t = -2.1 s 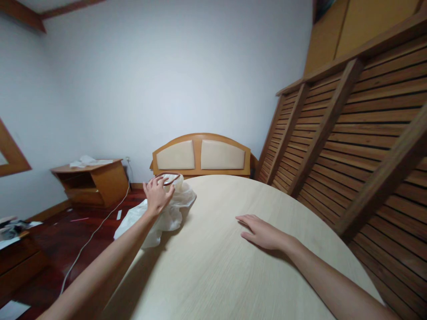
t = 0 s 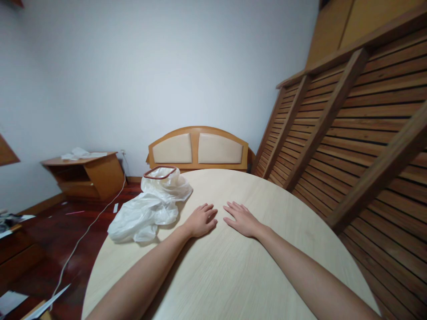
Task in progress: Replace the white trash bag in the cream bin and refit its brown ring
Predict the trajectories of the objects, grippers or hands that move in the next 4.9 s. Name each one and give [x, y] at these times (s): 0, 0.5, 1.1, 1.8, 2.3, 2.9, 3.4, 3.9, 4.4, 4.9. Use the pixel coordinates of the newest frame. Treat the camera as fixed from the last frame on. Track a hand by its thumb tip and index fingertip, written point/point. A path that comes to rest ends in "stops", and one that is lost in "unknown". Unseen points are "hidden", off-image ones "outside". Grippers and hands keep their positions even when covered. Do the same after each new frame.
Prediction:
brown square ring: [160, 172] [160, 172] [160, 172] [159, 172] [168, 167] [205, 174] [221, 187] [222, 204] [228, 211] [234, 214]
small cream bin: [164, 186] [164, 186] [164, 186] [166, 186] [173, 184] [209, 194] [220, 201] [220, 209] [224, 214] [230, 216]
white trash bag with paper scraps: [170, 186] [170, 186] [170, 186] [174, 186] [179, 184] [210, 196] [211, 199] [214, 207] [217, 212] [228, 218]
left hand: [216, 222]/[217, 211] [216, 222]/[218, 212] [209, 205]/[210, 201] [170, 174]/[168, 175] [175, 173]/[175, 175] [209, 182]/[209, 183] [224, 205]/[224, 204] [220, 223]/[223, 221] [225, 234]/[229, 230] [221, 250]/[211, 201]

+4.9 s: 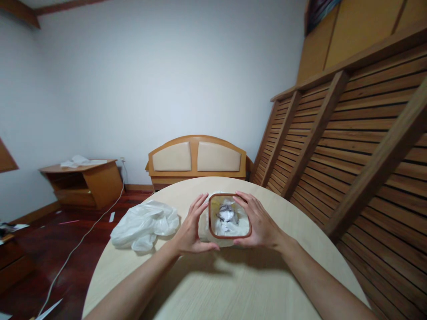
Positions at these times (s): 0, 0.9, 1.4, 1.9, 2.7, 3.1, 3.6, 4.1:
brown square ring: [230, 216] [229, 222] [229, 224] [230, 226] [231, 228] stops
small cream bin: [227, 218] [223, 222] [222, 224] stops
white trash bag with paper scraps: [225, 219] [218, 220] [214, 220] stops
left hand: [219, 249]/[210, 204] [222, 251]/[213, 205] [228, 255]/[217, 208] [229, 256]/[219, 211] [227, 253]/[216, 206] [227, 254]/[217, 207] [227, 255]/[219, 207] [227, 259]/[218, 208]
right hand: [233, 242]/[232, 197] [229, 252]/[220, 209] [226, 254]/[218, 207] [230, 256]/[219, 209] [231, 256]/[221, 210] [227, 259]/[221, 205] stops

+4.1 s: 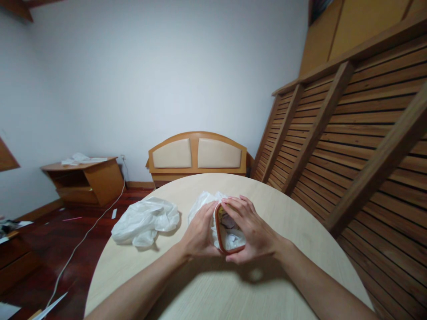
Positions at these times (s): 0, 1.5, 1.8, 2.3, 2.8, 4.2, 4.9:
brown square ring: [231, 228] [233, 226] [233, 226] [234, 226] [236, 227] [254, 206] [260, 218]
small cream bin: [223, 224] [223, 223] [223, 223] [223, 222] [222, 223] [219, 215] [216, 212]
left hand: [229, 256]/[220, 205] [228, 252]/[218, 203] [227, 251]/[216, 206] [226, 249]/[215, 205] [227, 249]/[214, 203] [220, 222]/[205, 191] [209, 210]/[212, 204]
right hand: [228, 259]/[222, 204] [227, 257]/[226, 205] [226, 257]/[226, 205] [225, 252]/[231, 207] [227, 253]/[232, 208] [249, 223]/[248, 188] [254, 231]/[251, 207]

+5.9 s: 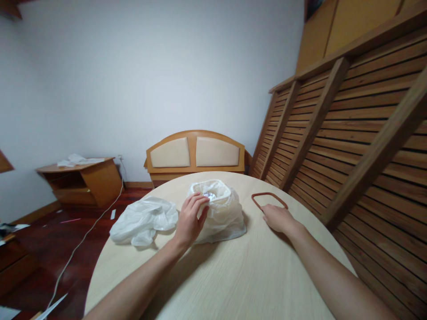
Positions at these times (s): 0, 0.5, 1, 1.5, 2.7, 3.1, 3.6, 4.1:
brown square ring: [270, 203] [267, 194] stops
white trash bag with paper scraps: [217, 212] [217, 212] [217, 212] [216, 209] [215, 198] [216, 196] [215, 195] [214, 193]
left hand: [206, 207]/[210, 201] [206, 207]/[210, 201] [205, 207]/[210, 199] [203, 207]/[211, 196] [207, 214]/[211, 210] [194, 200]/[193, 198] [194, 195]/[190, 192] [194, 195]/[192, 188]
right hand: [266, 216]/[263, 214] [256, 209]/[261, 201] [247, 202]/[247, 204] [221, 239]/[224, 242] [235, 207]/[232, 208] [243, 197]/[239, 196] [243, 195]/[239, 192] [236, 201]/[231, 188]

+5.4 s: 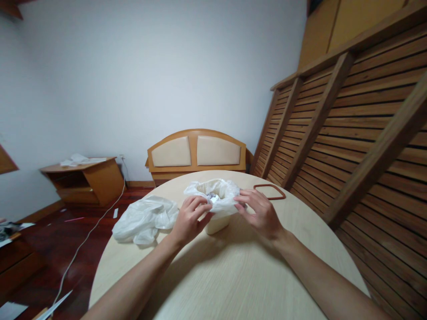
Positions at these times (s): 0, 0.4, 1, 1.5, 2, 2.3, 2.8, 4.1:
white trash bag with paper scraps: [214, 196] [215, 197] [223, 196] [225, 195] [224, 196] [224, 197] [221, 203] [221, 205]
left hand: [211, 211]/[213, 208] [210, 210]/[213, 204] [204, 206]/[209, 196] [192, 200]/[194, 196] [188, 193]/[189, 191] [190, 193]/[193, 188] [204, 211]/[214, 200] [208, 210]/[212, 201]
right hand: [237, 204]/[234, 200] [238, 204]/[236, 204] [255, 188]/[255, 185] [260, 186]/[257, 183] [259, 188]/[256, 185] [258, 190]/[253, 188] [245, 203]/[238, 202] [240, 202]/[238, 203]

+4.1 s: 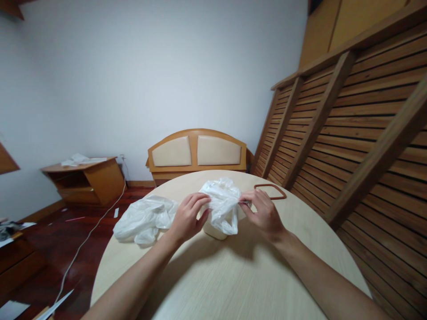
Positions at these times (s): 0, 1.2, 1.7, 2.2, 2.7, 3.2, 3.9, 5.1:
small cream bin: [217, 219] [215, 213] [210, 201] stops
white trash bag with paper scraps: [222, 204] [235, 192] [220, 202] [219, 203] [221, 209] [221, 206] [221, 210] [219, 205]
left hand: [208, 209]/[212, 200] [199, 202]/[203, 193] [213, 222]/[217, 203] [219, 227]/[223, 226] [222, 241]/[226, 240] [221, 229]/[222, 226] [213, 223]/[222, 221] [209, 215]/[213, 217]
right hand: [240, 201]/[239, 202] [267, 184]/[267, 184] [238, 214]/[236, 217] [238, 215]/[234, 212] [238, 203]/[231, 198] [237, 208]/[232, 208] [237, 209]/[231, 203] [245, 205]/[239, 206]

